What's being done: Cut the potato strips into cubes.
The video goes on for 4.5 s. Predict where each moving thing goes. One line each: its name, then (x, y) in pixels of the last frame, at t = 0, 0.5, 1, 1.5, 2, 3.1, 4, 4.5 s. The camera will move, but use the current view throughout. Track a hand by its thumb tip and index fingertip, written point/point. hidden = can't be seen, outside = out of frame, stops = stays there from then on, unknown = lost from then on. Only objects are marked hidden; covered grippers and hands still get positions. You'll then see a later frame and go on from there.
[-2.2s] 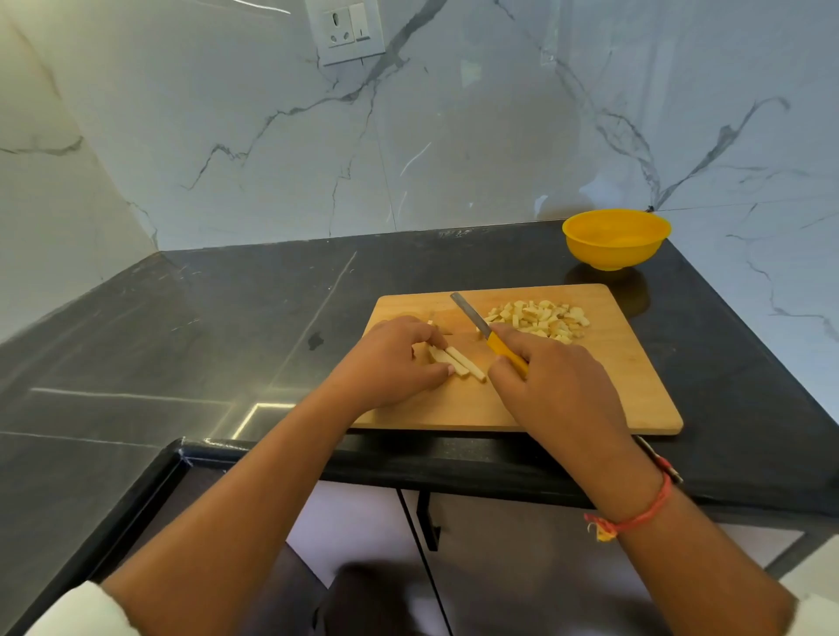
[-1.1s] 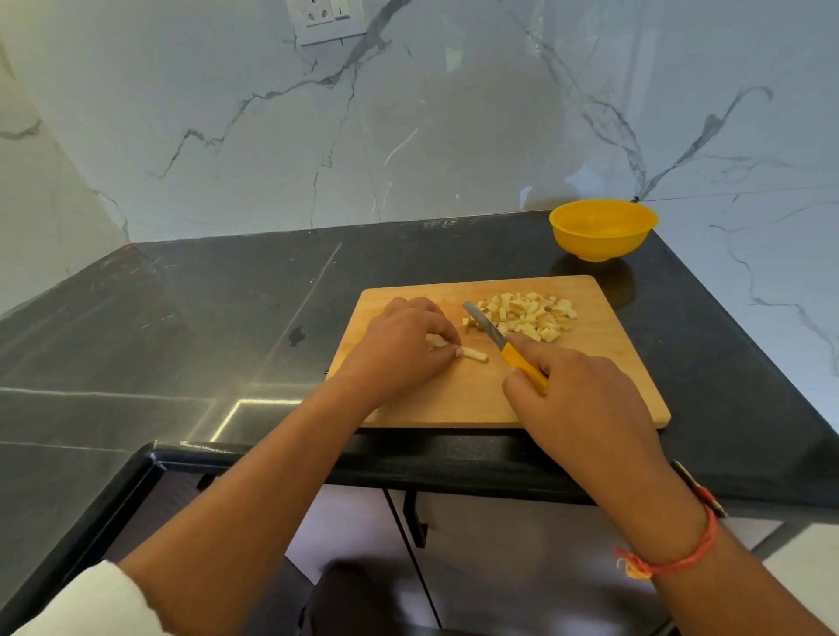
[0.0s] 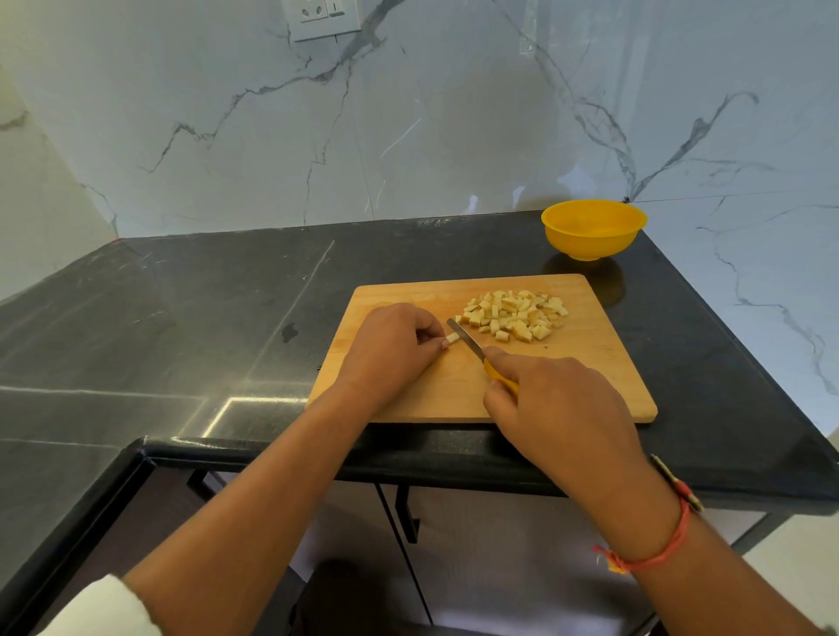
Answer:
yellow-handled knife: (484, 358) (510, 364) (476, 363) (481, 361) (491, 381) (500, 354) (504, 325) (478, 337)
pale potato strip: (451, 338) (452, 337) (441, 341) (437, 343) (432, 345) (434, 347) hidden hidden
left hand: (445, 333)/(447, 332) (443, 332)/(448, 328) (439, 338)/(433, 320) (432, 344)/(428, 320) (430, 342)/(424, 325) (433, 346)/(426, 327) (425, 302)/(431, 286) (389, 343)/(382, 332)
right hand: (487, 368)/(473, 322) (521, 376)/(498, 324) (484, 376)/(467, 325) (491, 375)/(472, 323) (504, 392)/(480, 338) (512, 376)/(492, 325) (507, 344)/(504, 302) (485, 357)/(480, 315)

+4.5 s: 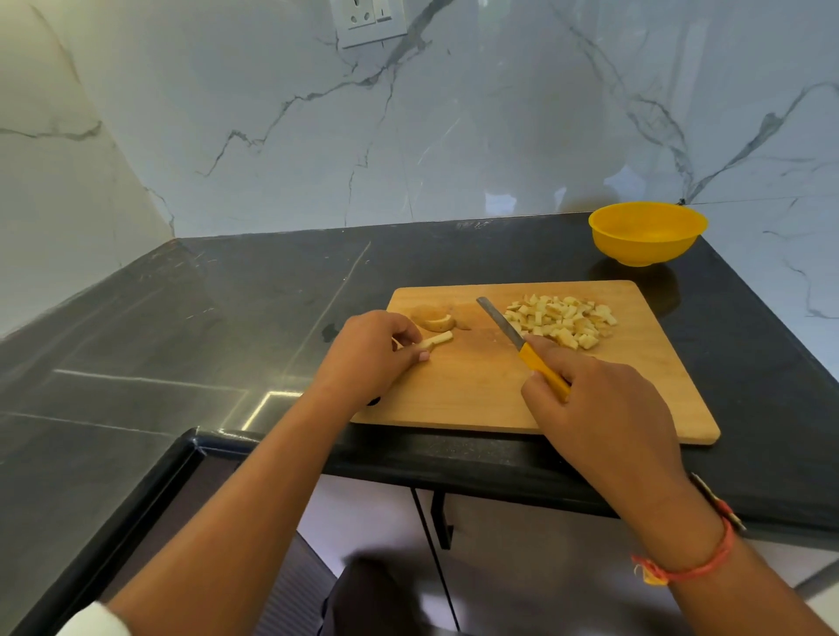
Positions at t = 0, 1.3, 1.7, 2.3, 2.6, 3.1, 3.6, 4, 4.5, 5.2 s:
yellow-handled knife: (522, 345) (525, 344) (525, 362) (534, 378) (530, 370) (520, 377) (505, 369) (521, 387) (495, 374) (491, 376)
pale potato strip: (431, 341) (498, 342) (488, 340) (488, 339) (486, 340) (481, 343) (471, 347) (470, 348) (462, 352) (459, 354)
left hand: (429, 347)/(421, 335) (493, 337)/(491, 336) (479, 337)/(483, 336) (481, 334)/(484, 335) (481, 337)/(483, 328) (476, 337)/(474, 324) (467, 343)/(465, 323) (469, 341)/(462, 322) (462, 344)/(455, 321) (459, 346)/(452, 324)
right hand: (530, 366)/(525, 322) (528, 364)/(527, 320) (529, 376)/(519, 324) (546, 386)/(525, 331) (540, 381)/(522, 325) (529, 385)/(510, 331) (512, 378)/(497, 326) (533, 396)/(512, 340) (500, 385)/(485, 330) (495, 386)/(480, 329)

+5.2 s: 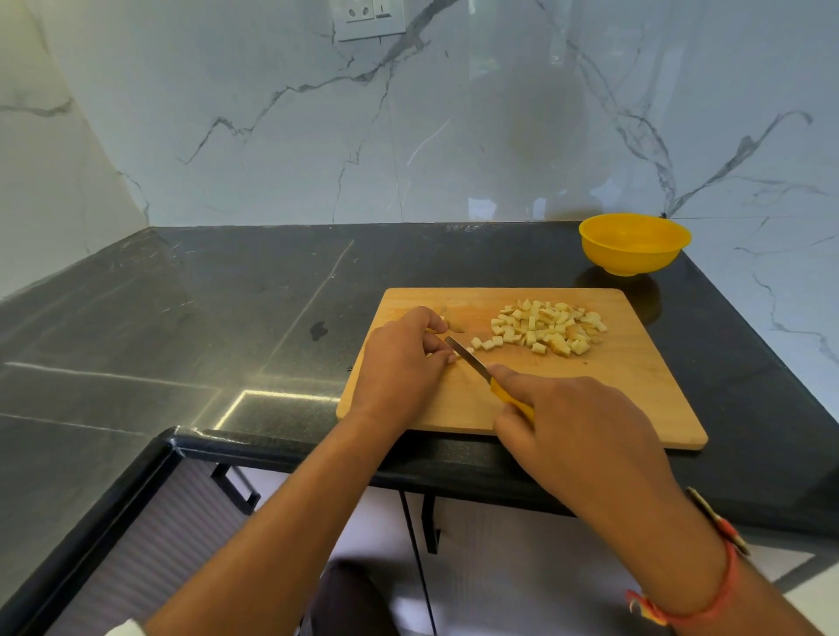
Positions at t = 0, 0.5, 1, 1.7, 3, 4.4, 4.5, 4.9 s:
yellow-handled knife: (490, 379) (529, 386) (535, 354) (561, 357) (500, 341) (533, 398) (533, 383) (492, 375)
tapered potato strip: hidden hidden (395, 355) (395, 355) (408, 355) (461, 350) (460, 350) (455, 354)
left hand: (454, 348)/(447, 326) (455, 348)/(452, 328) (490, 343)/(480, 311) (523, 330)/(531, 318) (405, 355)/(401, 340) (467, 347)/(461, 344) (464, 348)/(458, 340) (455, 349)/(451, 347)
right hand: (495, 390)/(480, 332) (542, 404)/(517, 341) (537, 364)/(528, 319) (569, 365)/(553, 322) (505, 362)/(499, 320) (546, 409)/(523, 347) (542, 400)/(520, 339) (497, 385)/(482, 331)

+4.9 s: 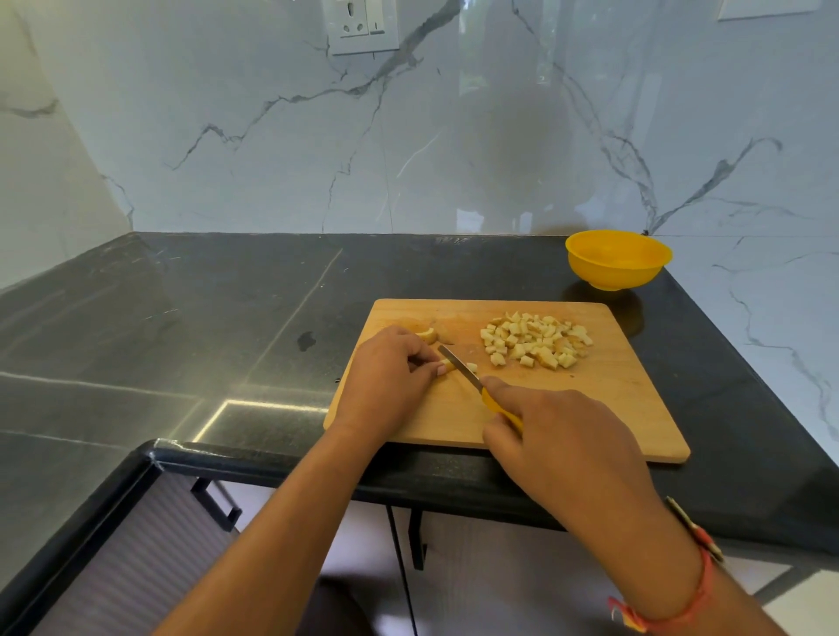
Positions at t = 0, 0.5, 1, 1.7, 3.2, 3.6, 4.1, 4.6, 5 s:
yellow-handled knife: (481, 388) (510, 394) (472, 385) (479, 387) (503, 401) (527, 353) (543, 347) (520, 348) (508, 357)
left hand: (445, 360)/(440, 359) (445, 360)/(440, 359) (436, 362)/(436, 359) (440, 361)/(438, 363) (433, 356)/(434, 359) (468, 363)/(451, 335) (510, 349)/(493, 326) (423, 324)/(424, 300) (415, 335)/(421, 319)
right hand: (486, 397)/(472, 344) (523, 412)/(499, 352) (479, 396)/(464, 343) (486, 398)/(471, 342) (519, 414)/(493, 356) (533, 369)/(527, 324) (543, 362)/(544, 322) (521, 366)/(520, 323) (511, 372)/(510, 328)

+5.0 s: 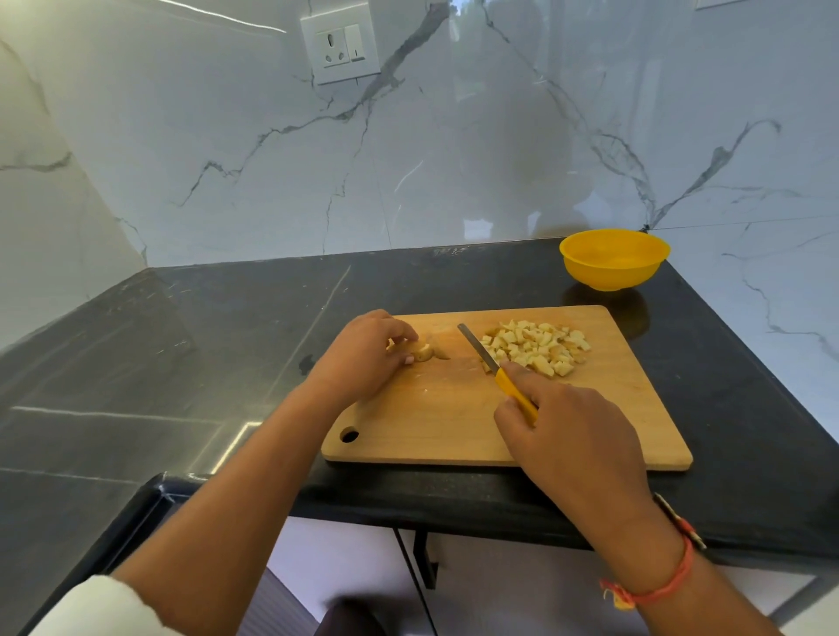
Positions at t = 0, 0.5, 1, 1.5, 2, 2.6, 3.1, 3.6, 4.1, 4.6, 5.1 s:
yellow-handled knife: (497, 371) (498, 367) (499, 403) (483, 406) (505, 430) (472, 403) (501, 427) (463, 404) (487, 431) (458, 405) (477, 428)
brown skin-on potato strip: (412, 345) (432, 356) (440, 379) (444, 377) (449, 377) (442, 381) (447, 379) (439, 382) stops
left hand: (411, 352)/(417, 335) (442, 365)/(444, 347) (454, 380)/(452, 358) (448, 379)/(451, 368) (449, 377)/(446, 368) (442, 378)/(444, 372) (443, 375)/(442, 370) (434, 379)/(425, 364) (439, 378)/(423, 363) stops
right hand: (500, 387)/(499, 342) (501, 386)/(500, 342) (503, 421)/(492, 365) (485, 417)/(472, 367) (517, 435)/(491, 379) (475, 411)/(460, 362) (512, 437)/(486, 379) (466, 411)/(450, 361) (500, 438)/(476, 378) (466, 410)/(450, 358) (490, 438)/(467, 380)

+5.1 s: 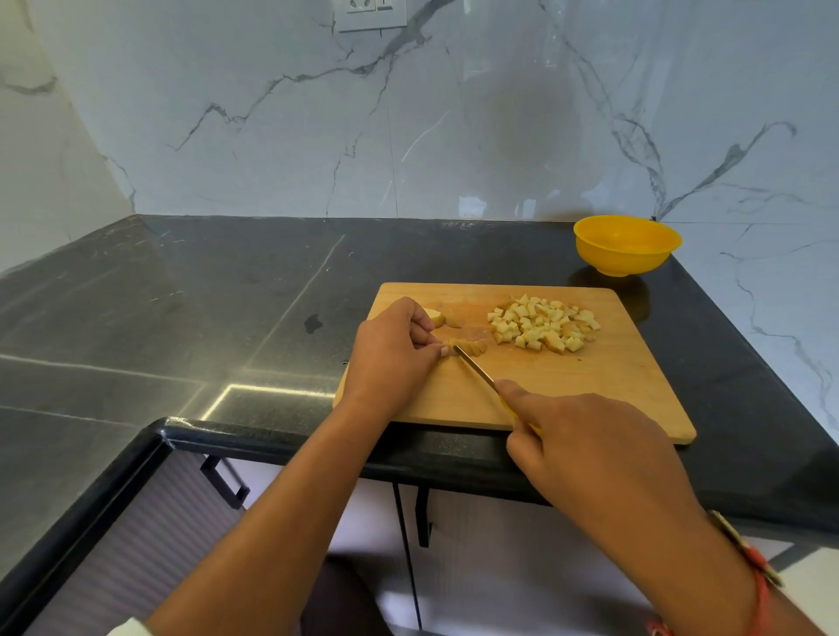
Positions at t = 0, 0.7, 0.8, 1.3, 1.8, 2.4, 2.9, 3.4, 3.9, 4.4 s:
yellow-handled knife: (498, 391) (471, 370) (469, 373) (513, 360) (542, 325) (517, 328) (512, 333) (513, 335) (522, 329) (520, 358)
thick curved potato wedge: (434, 317) (434, 317) (434, 317) (434, 317) (434, 317) (433, 315) (425, 316) (421, 332) (421, 332) hidden
small potato skin sliver: (454, 323) (454, 323) (454, 323) (454, 323) (454, 323) (454, 323) (454, 323) (454, 323) (468, 303) (478, 350)
left hand: (449, 343)/(433, 329) (442, 345)/(429, 330) (442, 345)/(428, 329) (449, 349)/(441, 325) (500, 330)/(491, 308) (423, 314)/(418, 288) (431, 324)/(432, 311) (439, 308)/(457, 298) (461, 306)/(466, 302) (476, 345)/(477, 332)
right hand: (511, 401)/(490, 345) (475, 381)/(461, 337) (474, 384)/(460, 339) (529, 371)/(509, 324) (548, 339)/(546, 302) (523, 345)/(524, 305) (517, 351)/(518, 311) (514, 352)/(518, 312) (524, 347)/(528, 308) (525, 372)/(517, 324)

